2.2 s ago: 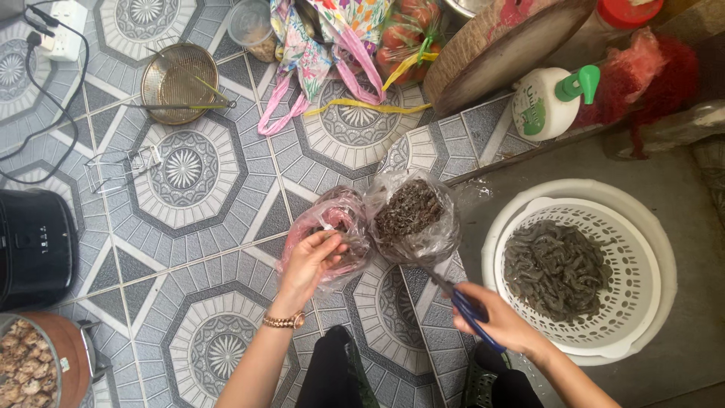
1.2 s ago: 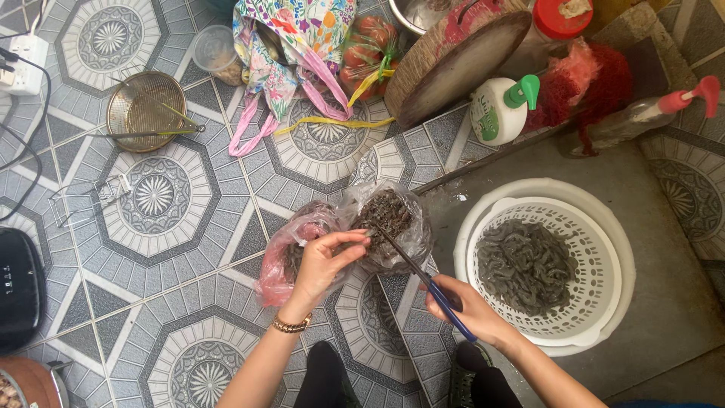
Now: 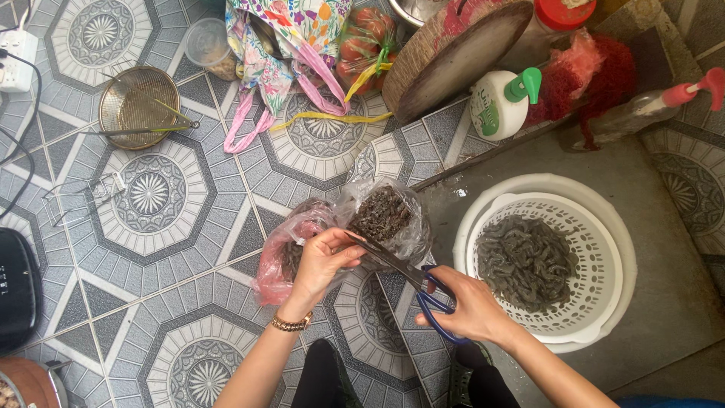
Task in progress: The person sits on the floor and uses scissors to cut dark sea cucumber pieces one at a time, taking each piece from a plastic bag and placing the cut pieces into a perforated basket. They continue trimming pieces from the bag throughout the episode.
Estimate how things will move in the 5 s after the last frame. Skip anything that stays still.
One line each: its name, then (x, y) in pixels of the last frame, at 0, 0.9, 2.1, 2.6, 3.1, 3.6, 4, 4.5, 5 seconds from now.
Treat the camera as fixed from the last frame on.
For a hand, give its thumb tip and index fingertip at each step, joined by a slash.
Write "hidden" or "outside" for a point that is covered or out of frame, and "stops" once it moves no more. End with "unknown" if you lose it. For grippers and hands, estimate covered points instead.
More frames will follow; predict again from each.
blue-handled scissors: (415, 278) (409, 277) (430, 272) (419, 269) (420, 273) (414, 294) (417, 288) (427, 274) (412, 277)
dark sea cucumber piece: hidden hidden hidden hidden (300, 265) (350, 240) (361, 245) (369, 241) (355, 246)
left hand: (357, 249)/(357, 240) (355, 247)/(354, 239) (314, 225)/(324, 219) (300, 275)/(294, 273) (311, 265)/(304, 265) (344, 251)/(346, 236) (357, 252)/(360, 243) stops
right hand: (419, 322)/(430, 283) (410, 324)/(426, 275) (433, 289)/(429, 284) (423, 289)/(420, 285) (419, 295)/(423, 293) (422, 330)/(411, 298) (420, 320)/(412, 298) (425, 308)/(426, 286) (416, 322)/(425, 274)

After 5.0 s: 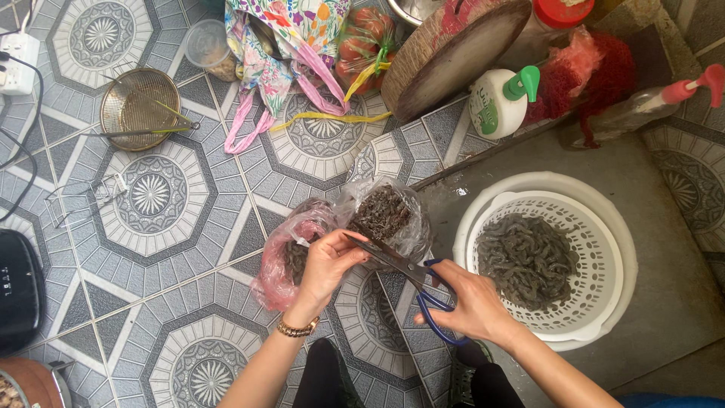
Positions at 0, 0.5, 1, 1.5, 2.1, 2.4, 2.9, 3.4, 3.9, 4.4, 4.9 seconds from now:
blue-handled scissors: (415, 275) (414, 275) (432, 271) (423, 266) (427, 276) (417, 290) (422, 283) (415, 278) (415, 279) (411, 274) (421, 263)
dark sea cucumber piece: hidden hidden hidden (307, 260) (309, 254) (339, 238) (365, 243) (356, 249) (353, 243) (359, 256) hidden
left hand: (364, 252)/(365, 240) (364, 249)/(360, 239) (339, 247)/(342, 240) (317, 257)/(313, 254) (311, 252)/(315, 252) (337, 250)/(338, 234) (366, 252)/(365, 243) (365, 255)/(361, 244) (362, 252)/(359, 240) (364, 249)/(359, 241) (485, 255)/(474, 223)
right hand: (419, 320)/(428, 272) (416, 323)/(429, 271) (428, 292)/(435, 285) (422, 290)/(428, 284) (425, 301)/(431, 292) (419, 323)/(423, 309) (420, 305)/(424, 304) (418, 320)/(429, 269) (417, 322)/(429, 280) (417, 311)/(429, 282) (431, 289)/(432, 280)

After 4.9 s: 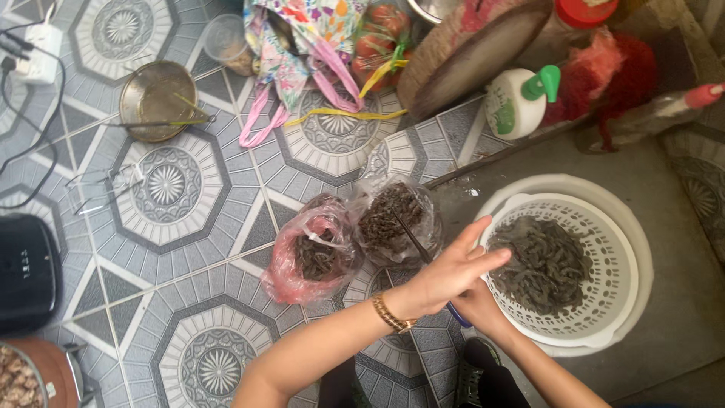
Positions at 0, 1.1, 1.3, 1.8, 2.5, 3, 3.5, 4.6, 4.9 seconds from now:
blue-handled scissors: (431, 263) (441, 267) (439, 268) (434, 286) (430, 291) (426, 276) (430, 278) (436, 282) (453, 301)
dark sea cucumber piece: hidden hidden (305, 259) (315, 248) (374, 243) (366, 251) (371, 248) (379, 249) hidden
left hand: (498, 257)/(487, 224) (300, 265)/(300, 253) (312, 265)/(306, 252) (312, 255)/(316, 246) (369, 252)/(373, 242) (375, 258)/(380, 252) (372, 253)/(374, 246) (376, 252)/(381, 248) (467, 275)/(468, 233)
right hand: (440, 290)/(441, 281) (441, 286)/(441, 286) (438, 285)/(439, 286) (433, 312)/(433, 299) (432, 313)/(429, 304) (430, 326)/(444, 271) (434, 314)/(441, 281) (431, 311)/(439, 286) (449, 293)/(449, 279)

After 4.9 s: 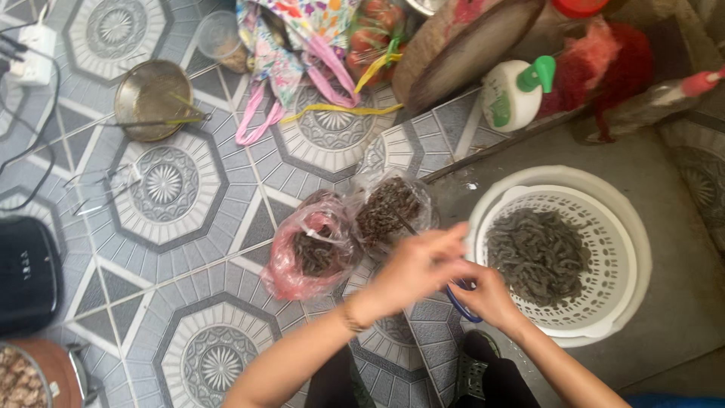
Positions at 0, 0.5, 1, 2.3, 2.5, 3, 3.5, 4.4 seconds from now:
blue-handled scissors: (452, 295) (443, 262) (434, 262) (442, 264) (428, 265) (428, 275) (420, 270) (444, 262)
dark sea cucumber piece: hidden hidden (303, 267) (372, 226) (369, 231) (371, 235) (362, 234) hidden
left hand: (463, 269)/(464, 227) (296, 250)/(294, 245) (308, 271)/(301, 265) (371, 234)/(371, 221) (374, 241)/(368, 231) (372, 243)/(368, 235) (371, 242)/(365, 232) (306, 256)/(306, 254)
right hand: (448, 287)/(447, 272) (443, 283)/(447, 280) (434, 285)/(439, 281) (436, 295)/(437, 273) (430, 307)/(442, 258) (424, 308)/(438, 285) (422, 312)/(437, 271) (444, 282)/(445, 278)

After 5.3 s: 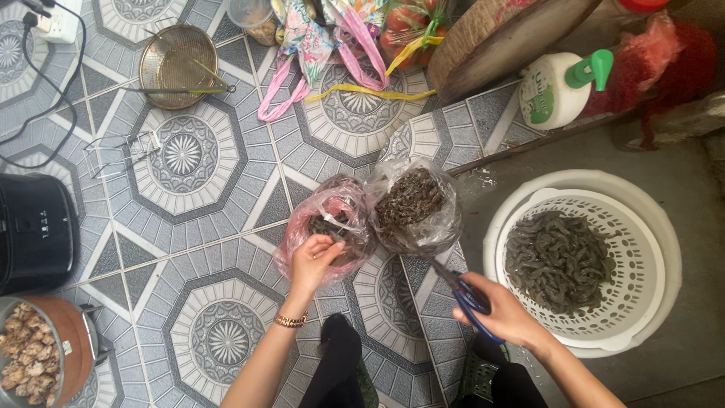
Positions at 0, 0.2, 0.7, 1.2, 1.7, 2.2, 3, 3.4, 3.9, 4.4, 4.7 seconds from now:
blue-handled scissors: (455, 284) (443, 289) (447, 277) (457, 270) (446, 267) (447, 269) (462, 261) (462, 259) (450, 263) (442, 289) (451, 282)
dark sea cucumber piece: (339, 240) (372, 228) (396, 230) (401, 225) (388, 231) (388, 228) hidden hidden hidden hidden hidden
dark sea cucumber piece: hidden hidden hidden hidden hidden hidden hidden hidden (317, 231) (373, 231) (395, 231)
left hand: (341, 245)/(336, 241) (367, 236)/(369, 227) (392, 237)/(394, 229) (394, 234)/(397, 224) (392, 237)/(394, 226) (396, 237)/(393, 225) (484, 274)/(496, 238) (305, 239)/(304, 235) (320, 232)/(314, 227) (364, 241)/(369, 229) (389, 240)/(394, 231)
right hand: (451, 313)/(456, 296) (447, 326)/(446, 292) (447, 309)/(448, 291) (454, 297)/(459, 288) (445, 315)/(461, 267) (446, 316)/(463, 270) (463, 282)/(463, 275) (459, 280)/(463, 280) (447, 286)/(453, 286) (446, 320)/(435, 301) (448, 307)/(443, 295)

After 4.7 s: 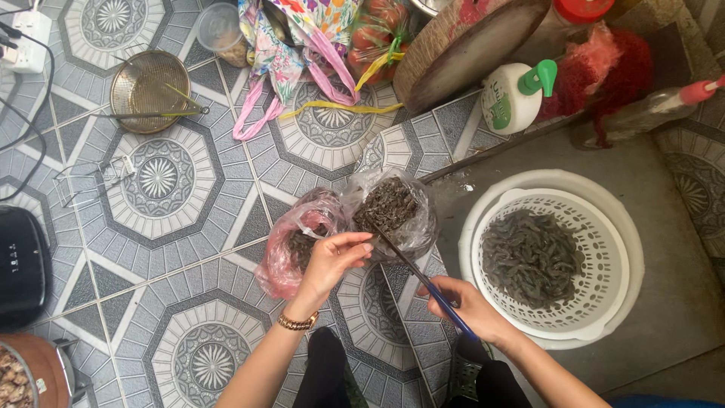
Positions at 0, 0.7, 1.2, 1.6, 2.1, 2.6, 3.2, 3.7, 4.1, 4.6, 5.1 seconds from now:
blue-handled scissors: (427, 283) (422, 277) (423, 279) (417, 273) (431, 275) (427, 274) (440, 273) (429, 268) (430, 269) (420, 288) (432, 278)
dark sea cucumber piece: (372, 238) (364, 237) (366, 240) (356, 237) (370, 236) (369, 239) hidden hidden hidden hidden hidden
dark sea cucumber piece: hidden hidden hidden hidden hidden hidden hidden hidden (314, 264) (357, 241) (372, 235)
left hand: (366, 248)/(371, 238) (364, 244)/(366, 236) (365, 245)/(362, 237) (364, 244)/(360, 232) (369, 243)/(361, 233) (373, 245)/(367, 237) (403, 239)/(409, 208) (317, 277)/(317, 265) (315, 268)/(311, 259) (349, 248)/(353, 239) (375, 244)/(368, 225)
right hand: (426, 308)/(421, 297) (420, 314)/(429, 280) (420, 314)/(432, 292) (417, 315)/(431, 274) (425, 304)/(436, 289) (432, 306)/(444, 276) (436, 291)/(440, 288) (431, 289)/(432, 286) (431, 289)/(433, 287) (422, 320)/(419, 295) (429, 300)/(430, 293)

